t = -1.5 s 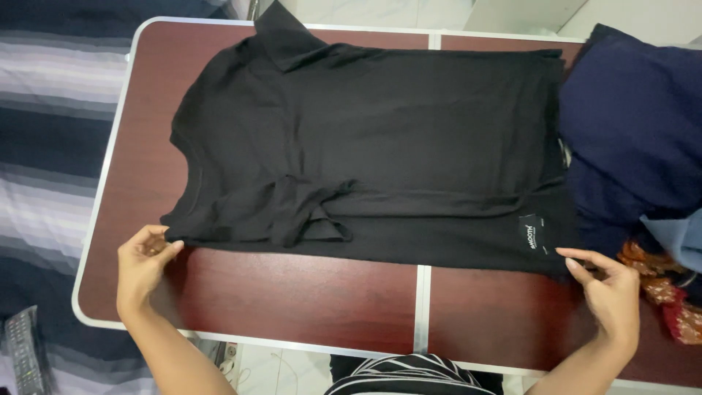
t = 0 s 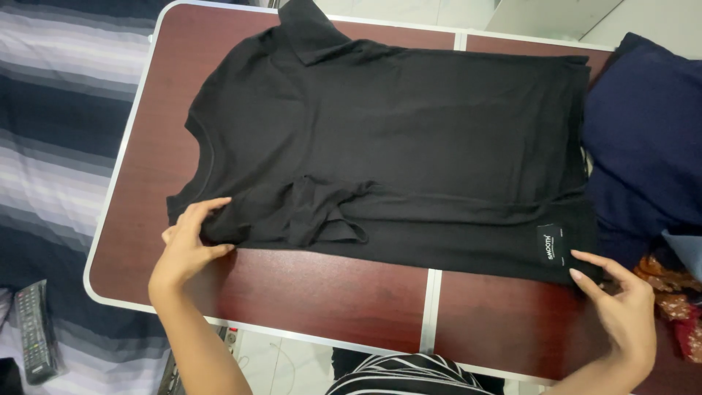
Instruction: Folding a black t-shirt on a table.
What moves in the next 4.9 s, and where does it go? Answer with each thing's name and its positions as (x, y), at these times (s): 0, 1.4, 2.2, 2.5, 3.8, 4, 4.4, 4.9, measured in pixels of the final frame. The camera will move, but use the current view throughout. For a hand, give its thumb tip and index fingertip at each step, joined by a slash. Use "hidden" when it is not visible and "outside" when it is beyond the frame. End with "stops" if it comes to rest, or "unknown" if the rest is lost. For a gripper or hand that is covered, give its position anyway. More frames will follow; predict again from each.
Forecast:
left hand: (234, 250)/(229, 203) (337, 169)/(345, 169) (275, 136)/(256, 119) (279, 101)/(277, 87) (192, 222)/(201, 204) (205, 225)/(195, 208) (191, 206)/(185, 199) (191, 228)/(180, 222)
right hand: (574, 273)/(579, 255) (353, 137)/(356, 133) (375, 144)/(358, 142) (355, 154)/(360, 142) (360, 147)/(357, 136) (339, 140)/(334, 127) (350, 115)/(325, 82) (357, 125)/(337, 82)

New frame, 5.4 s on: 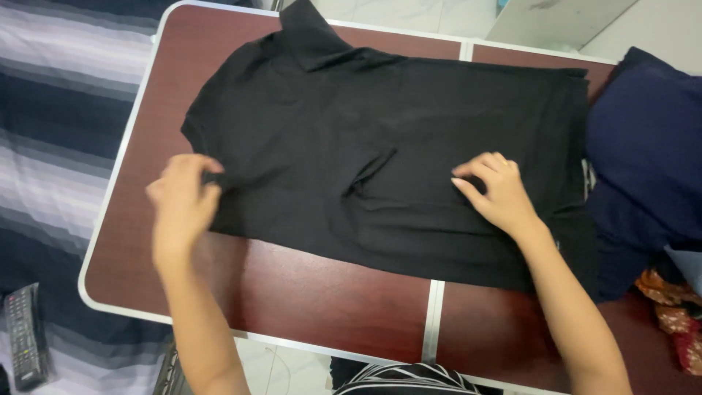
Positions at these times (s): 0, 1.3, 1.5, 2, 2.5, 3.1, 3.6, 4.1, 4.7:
left hand: (212, 187)/(213, 170) (433, 224)/(447, 201) (439, 239)/(452, 203) (316, 197)/(309, 185) (182, 222)/(170, 212) (166, 239)/(164, 224) (150, 224)/(158, 218) (406, 207)/(414, 187) (433, 219)/(414, 195)
right hand: (457, 184)/(459, 174) (484, 232)/(490, 208) (473, 240)/(485, 204) (486, 243)/(506, 204) (486, 242)/(506, 205) (486, 242)/(505, 205) (485, 244)/(506, 206) (465, 241)/(476, 201) (505, 208)/(520, 199)

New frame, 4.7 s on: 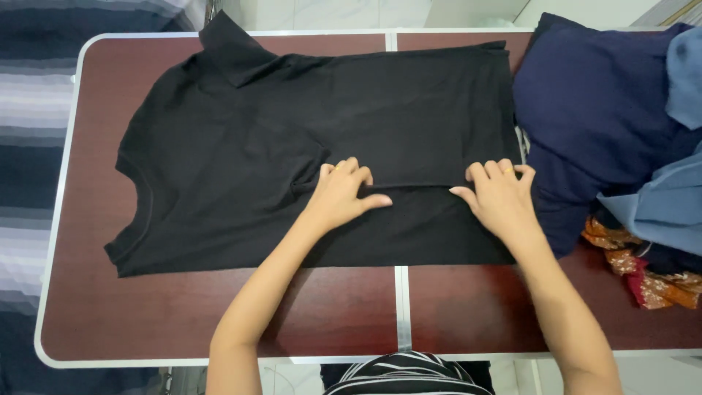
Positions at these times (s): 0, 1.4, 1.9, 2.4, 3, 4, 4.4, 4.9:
left hand: (387, 208)/(366, 187) (243, 131)/(222, 108) (237, 185)/(245, 168) (197, 180)/(202, 162) (178, 229)/(184, 212) (188, 217)/(179, 176) (194, 210)/(179, 171) (180, 183)/(170, 150)
right hand: (456, 186)/(469, 175) (378, 191)/(378, 165) (376, 185)/(376, 163) (376, 185)/(376, 164) (345, 188)/(343, 173) (301, 201)/(295, 174) (308, 194)/(304, 174) (311, 195)/(303, 170)

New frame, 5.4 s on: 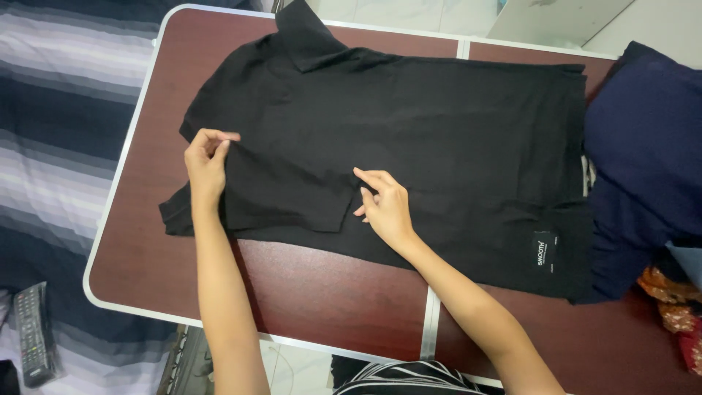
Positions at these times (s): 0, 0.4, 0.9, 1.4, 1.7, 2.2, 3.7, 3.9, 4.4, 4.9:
left hand: (232, 140)/(229, 139) (222, 145)/(218, 144) (209, 224)/(189, 211) (191, 233)/(183, 223) (203, 215)/(198, 189) (285, 172)/(273, 150) (231, 78)/(225, 63) (242, 70)/(237, 53) (268, 58)/(269, 41) (264, 45)/(257, 36)
right hand: (361, 188)/(354, 170) (369, 187)/(362, 169) (374, 249)/(378, 236) (419, 217)/(433, 186) (450, 227)/(475, 187) (495, 218)/(520, 190) (498, 125)/(518, 98) (509, 119)/(523, 97) (546, 82)/(548, 56) (562, 84)/(556, 80)

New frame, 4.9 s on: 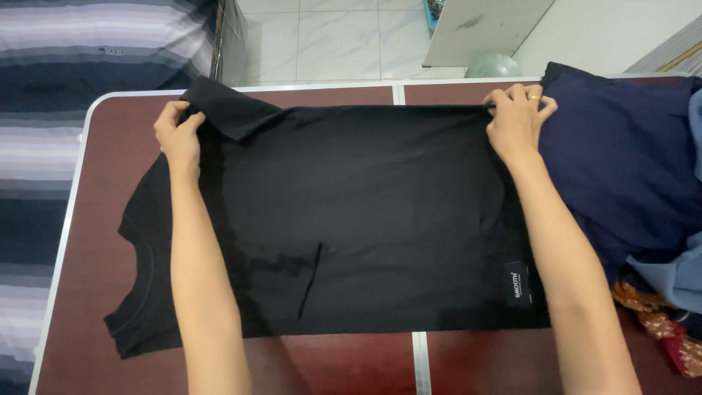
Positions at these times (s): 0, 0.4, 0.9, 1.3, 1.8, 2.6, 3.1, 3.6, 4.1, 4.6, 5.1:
black t-shirt: (335, 217) (337, 240) (342, 259) (345, 265) (347, 257) (347, 247) (343, 249) (344, 257) (328, 275) (323, 279) (320, 285)
left hand: (200, 113)/(191, 106) (160, 157)/(139, 148) (190, 246)/(178, 219) (172, 225)/(156, 206) (185, 235)/(178, 213) (140, 193)/(124, 171) (126, 183)/(118, 176) (216, 222)/(196, 219) (227, 226)/(210, 215) (185, 222)/(189, 214) (164, 248)/(180, 208)
right hand: (494, 111)/(488, 108) (531, 144)/(520, 143) (518, 226)/(513, 219) (519, 229)/(514, 212) (523, 229)/(512, 200) (464, 218)/(471, 191) (465, 218)/(472, 191) (371, 238)/(369, 209) (220, 267)/(231, 196) (236, 264)/(229, 262) (220, 249)/(243, 236)

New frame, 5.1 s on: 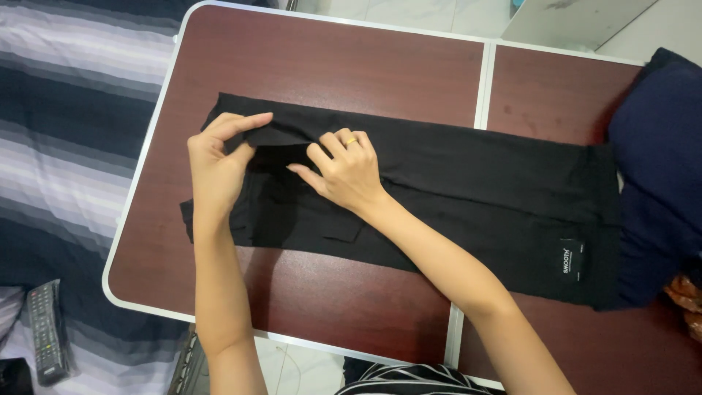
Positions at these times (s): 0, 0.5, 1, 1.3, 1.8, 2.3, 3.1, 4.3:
left hand: (248, 151)/(270, 116) (242, 229)/(243, 211) (276, 271)/(280, 258) (269, 258)/(271, 250) (287, 217)/(264, 165) (260, 194)/(260, 170) (273, 179)/(259, 121) (275, 192)/(276, 149)
right hand: (293, 166)/(315, 158) (349, 214)/(327, 194) (371, 220)/(368, 220) (380, 216)/(375, 214) (375, 203)/(384, 178) (376, 193)/(378, 172) (360, 177)/(366, 140) (377, 186)/(367, 156)

